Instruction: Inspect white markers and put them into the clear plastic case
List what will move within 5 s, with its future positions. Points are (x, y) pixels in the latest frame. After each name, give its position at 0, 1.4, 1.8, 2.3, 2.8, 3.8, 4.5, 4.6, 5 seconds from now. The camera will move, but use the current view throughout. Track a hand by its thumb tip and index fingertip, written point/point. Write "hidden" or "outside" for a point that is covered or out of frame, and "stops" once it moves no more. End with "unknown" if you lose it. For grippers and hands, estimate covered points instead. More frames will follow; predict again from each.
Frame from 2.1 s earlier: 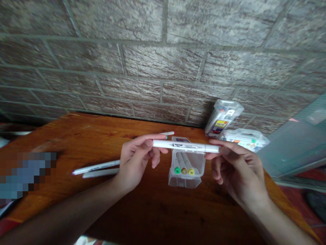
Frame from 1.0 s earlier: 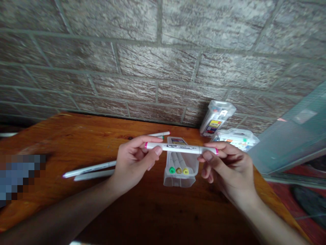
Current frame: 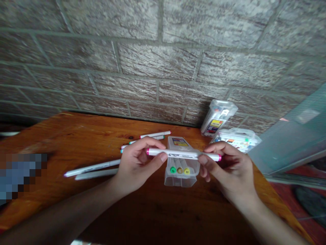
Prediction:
white marker with pink ends: (184, 154) (185, 152) (185, 153) (184, 153) (185, 154) (185, 152) (183, 146) stops
left hand: (169, 153)/(165, 152) (167, 154)/(169, 148) (166, 155)/(168, 149) (166, 155)/(168, 150) (167, 156)/(169, 151) (165, 151)/(167, 146) (156, 142)/(162, 137) (156, 141)/(162, 136) (153, 139)/(161, 134)
right hand: (199, 156)/(204, 154) (203, 155)/(203, 150) (199, 157)/(202, 150) (202, 157)/(203, 150) (200, 156)/(202, 151) (202, 152)/(201, 149) (212, 145)/(204, 143) (213, 145)/(204, 141) (215, 144)/(204, 140)

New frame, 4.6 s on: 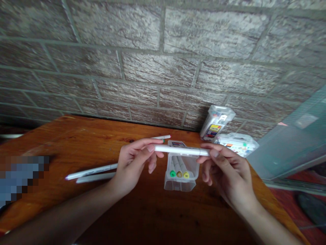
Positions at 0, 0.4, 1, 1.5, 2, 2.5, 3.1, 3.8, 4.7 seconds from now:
white marker with pink ends: (182, 150) (182, 149) (181, 149) (181, 149) (183, 150) (182, 153) (183, 156) stops
left hand: (156, 145)/(162, 141) (154, 144)/(161, 138) (152, 143)/(160, 137) (150, 143)/(160, 137) (153, 146)/(161, 139) (162, 152)/(164, 147) (166, 154)/(165, 150) (168, 155)/(164, 152) (168, 154)/(164, 153)
right hand: (211, 150)/(202, 146) (213, 149)/(203, 144) (215, 149)/(204, 144) (216, 149)/(204, 144) (215, 146)/(203, 144) (199, 158)/(201, 150) (197, 159)/(202, 155) (198, 159)/(199, 155) (195, 162)/(198, 156)

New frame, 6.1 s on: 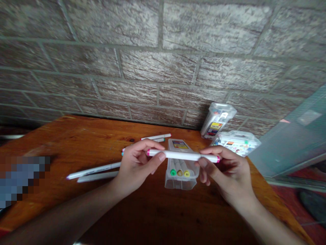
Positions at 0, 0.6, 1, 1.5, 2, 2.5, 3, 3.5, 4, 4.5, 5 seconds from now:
left hand: (167, 153)/(164, 152) (165, 151)/(165, 149) (169, 154)/(165, 153) (166, 152)/(165, 150) (162, 150)/(164, 148) (160, 146)/(163, 144) (166, 152)/(164, 150) stops
right hand: (198, 160)/(199, 155) (201, 157)/(200, 152) (198, 158)/(199, 153) (201, 156)/(200, 152) (206, 153)/(200, 148) (206, 151)/(204, 148) (200, 157)/(204, 153) stops

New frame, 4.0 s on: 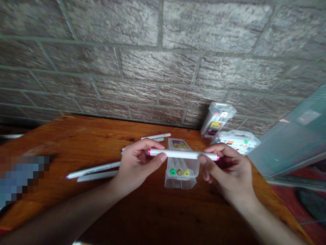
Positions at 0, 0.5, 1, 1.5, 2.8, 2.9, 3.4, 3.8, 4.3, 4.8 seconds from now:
white marker with pink ends: (183, 154) (184, 155) (183, 155) (183, 153) (182, 147) (181, 147) (183, 146) (183, 145) (185, 146) (185, 143)
left hand: (167, 154)/(165, 152) (167, 153)/(164, 151) (168, 154)/(165, 152) (166, 151)/(164, 149) (155, 143)/(163, 139) (155, 143)/(163, 139) (154, 142)/(163, 137) (153, 143)/(163, 137) (153, 145)/(164, 138) (158, 143)/(164, 136)
right hand: (199, 157)/(204, 154) (199, 158)/(203, 154) (201, 156)/(203, 155) (202, 154)/(203, 153) (212, 146)/(203, 143) (213, 147)/(204, 143) (215, 146)/(205, 140) (217, 146)/(206, 138) (219, 144)/(207, 137) (217, 143)/(205, 140)

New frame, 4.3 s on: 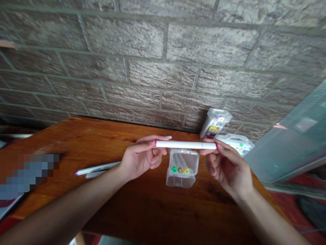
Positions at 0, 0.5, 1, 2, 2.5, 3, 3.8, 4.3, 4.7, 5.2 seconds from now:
white marker with pink ends: (186, 145) (186, 143) (185, 147) (186, 152) (184, 152) (186, 152) (186, 153) (188, 152) (186, 154) (185, 150)
left hand: (158, 143)/(167, 138) (162, 142)/(167, 137) (166, 145)/(167, 141) (170, 152)/(166, 148) (171, 152)/(165, 149) (171, 152)/(167, 149) (173, 154)/(166, 150) (171, 153)/(170, 148) (173, 156)/(168, 151) (169, 149)/(169, 146)
right hand: (215, 144)/(205, 138) (214, 143)/(203, 141) (204, 149)/(202, 146) (198, 155)/(203, 152) (199, 156)/(203, 154) (198, 155)/(203, 153) (196, 156)/(202, 154) (200, 153)/(202, 153) (195, 157)/(202, 154) (201, 152)/(202, 150)

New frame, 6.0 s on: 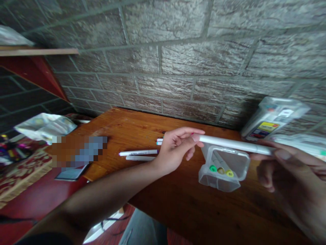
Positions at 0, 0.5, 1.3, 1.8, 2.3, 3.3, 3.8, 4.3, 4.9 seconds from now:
white marker with pink ends: (236, 145) (231, 143) (232, 142) (232, 142) (233, 143) (232, 149) stops
left hand: (202, 136)/(205, 134) (197, 135)/(204, 130) (197, 133)/(204, 128) (197, 133)/(205, 128) (196, 132)/(205, 128) (208, 143)/(205, 139) (213, 147)/(207, 142) (213, 149)/(208, 144) (207, 145)/(208, 139)
right hand: (271, 149)/(262, 145) (279, 148)/(264, 140) (282, 148)/(265, 140) (288, 149)/(267, 140) (285, 147)/(267, 141) (259, 154)/(260, 150) (255, 156)/(259, 157) (251, 159)/(253, 151) (259, 158)/(255, 149)

